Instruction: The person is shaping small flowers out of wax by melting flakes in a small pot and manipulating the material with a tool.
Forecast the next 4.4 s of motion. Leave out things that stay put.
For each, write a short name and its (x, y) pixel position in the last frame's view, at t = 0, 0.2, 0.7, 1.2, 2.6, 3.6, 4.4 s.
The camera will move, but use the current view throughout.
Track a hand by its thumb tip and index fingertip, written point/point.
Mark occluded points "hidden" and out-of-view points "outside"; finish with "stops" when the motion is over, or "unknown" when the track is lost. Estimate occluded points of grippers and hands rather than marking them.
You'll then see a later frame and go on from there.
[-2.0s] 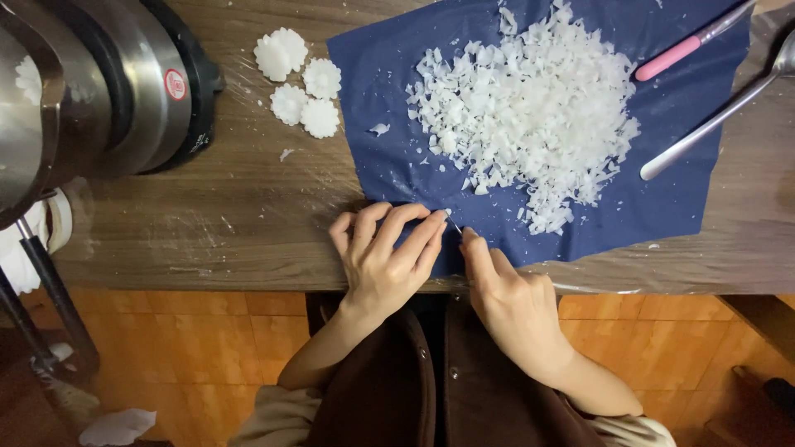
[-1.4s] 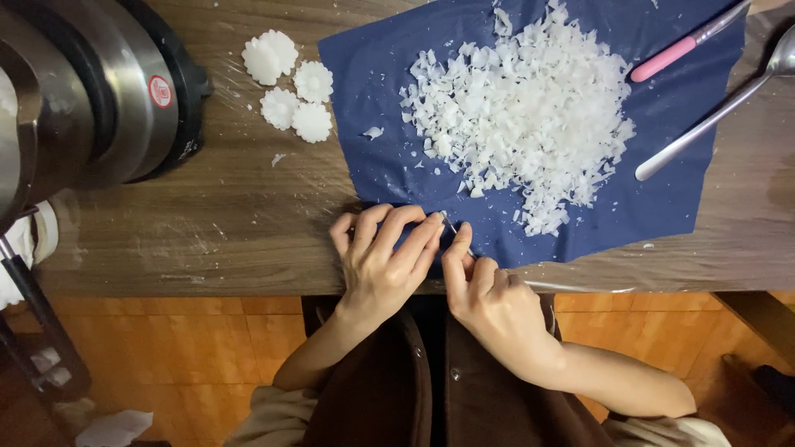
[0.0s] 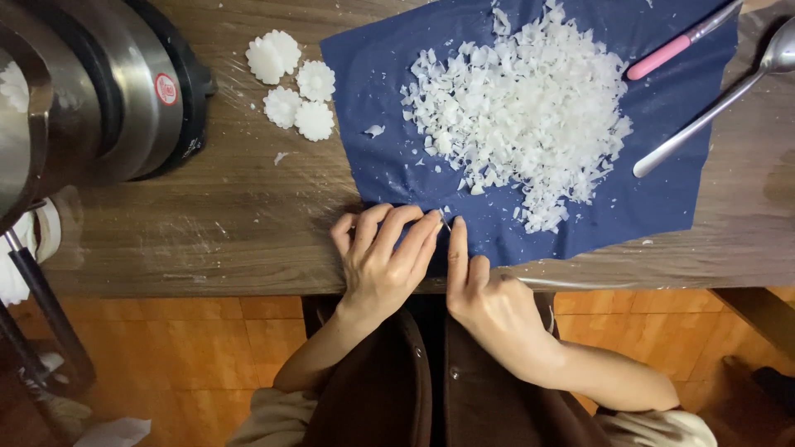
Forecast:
left hand: (434, 215)/(434, 215) (434, 217)/(436, 217) (430, 209)/(432, 207) (428, 210)/(431, 210) (419, 207)/(430, 210) (423, 209)/(429, 213) (428, 215)/(426, 212)
right hand: (496, 264)/(457, 223) (492, 261)/(458, 219) (483, 269)/(473, 223) (497, 266)/(455, 227) (491, 263)/(451, 223) (494, 274)/(450, 227) (477, 273)/(452, 232)

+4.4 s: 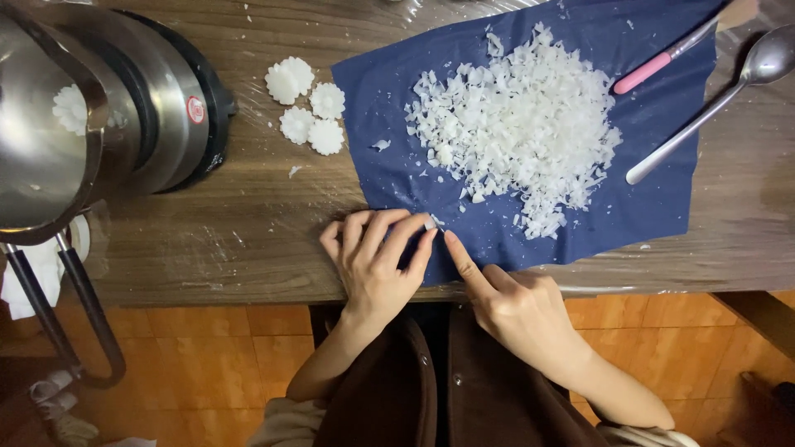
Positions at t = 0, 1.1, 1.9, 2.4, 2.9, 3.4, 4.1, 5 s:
small metal craft knife: (441, 228) (441, 226) (443, 232) (443, 231) (441, 227) (440, 226) (475, 225) (476, 220)
left hand: (430, 221)/(428, 218) (429, 219)/(430, 227) (427, 221)/(429, 221) (427, 217)/(430, 226) (425, 222)/(432, 221) (424, 227)/(434, 224) (448, 229)/(441, 205) (446, 213)/(437, 202)
right hand: (478, 277)/(453, 238) (485, 280)/(453, 237) (487, 278)/(450, 242) (484, 278)/(447, 240) (484, 276)/(446, 239) (471, 284)/(440, 237) (512, 270)/(479, 229) (518, 258)/(492, 228)

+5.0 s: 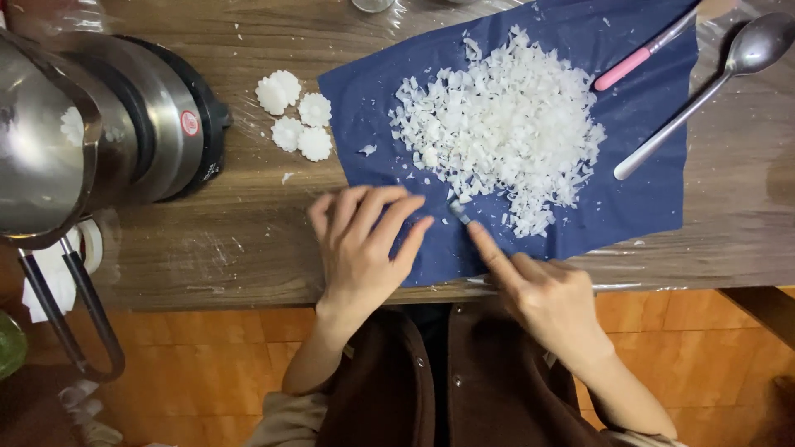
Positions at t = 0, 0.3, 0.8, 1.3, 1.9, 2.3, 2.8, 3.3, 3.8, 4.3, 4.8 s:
small metal craft knife: (463, 219) (454, 232) (434, 239) (431, 241) (430, 233) (446, 232) (433, 237) stops
left hand: (430, 212)/(420, 201) (424, 223)/(415, 224) (423, 226)/(421, 224) (416, 225)/(418, 226) (415, 225)/(417, 225) (409, 226)/(422, 216) (416, 225)/(417, 223) (412, 220)/(416, 225) (414, 224)/(415, 221) (412, 220)/(416, 231) (412, 228)/(409, 219)
right hand: (507, 256)/(478, 226) (490, 271)/(462, 239) (482, 275)/(443, 250) (480, 286)/(438, 249) (474, 275)/(437, 241) (480, 275)/(448, 241) (473, 273)/(441, 244) (475, 276)/(444, 237) (465, 279)/(441, 246) stops

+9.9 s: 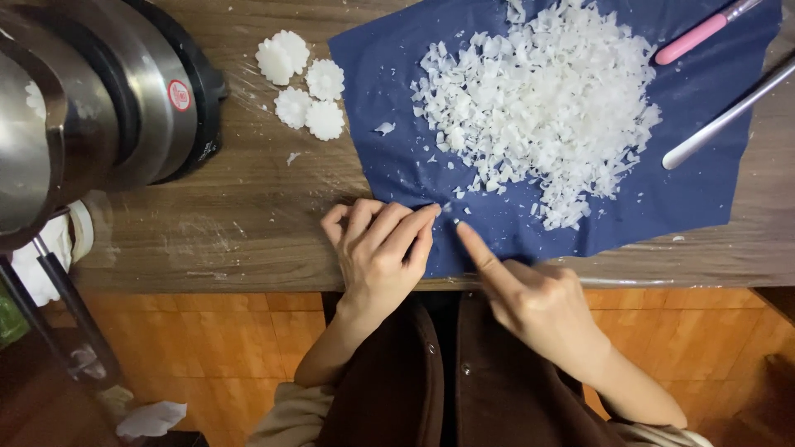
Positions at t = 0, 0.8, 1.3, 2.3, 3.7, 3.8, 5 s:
right hand: (487, 270)/(466, 233) (487, 271)/(457, 235) (505, 266)/(472, 218) (482, 276)/(459, 235) (498, 273)/(468, 231) (495, 274)/(465, 232) (488, 272)/(458, 224)

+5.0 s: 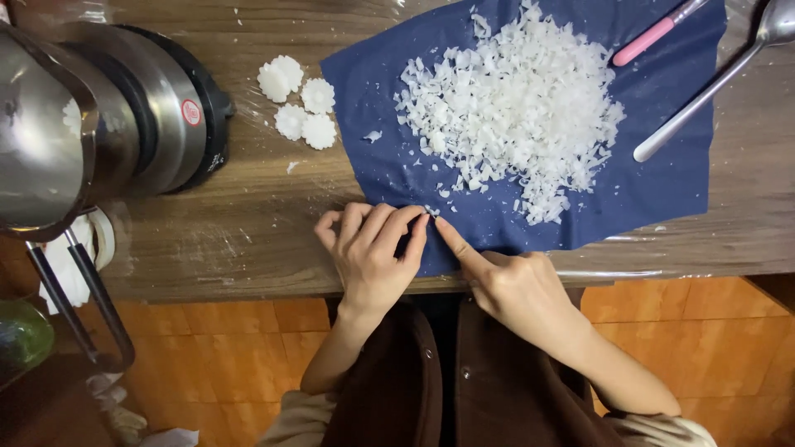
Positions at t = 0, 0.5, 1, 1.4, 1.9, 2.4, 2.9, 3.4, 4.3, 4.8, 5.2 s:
small metal craft knife: (435, 216) (448, 212) (452, 206) (438, 221) stops
right hand: (478, 268)/(445, 221) (500, 266)/(458, 222) (484, 249)/(461, 216) (477, 270)/(449, 234) (472, 267)/(444, 232) (469, 267)/(441, 232) (487, 262)/(440, 231) (501, 265)/(441, 226) (488, 264)/(450, 225) stops

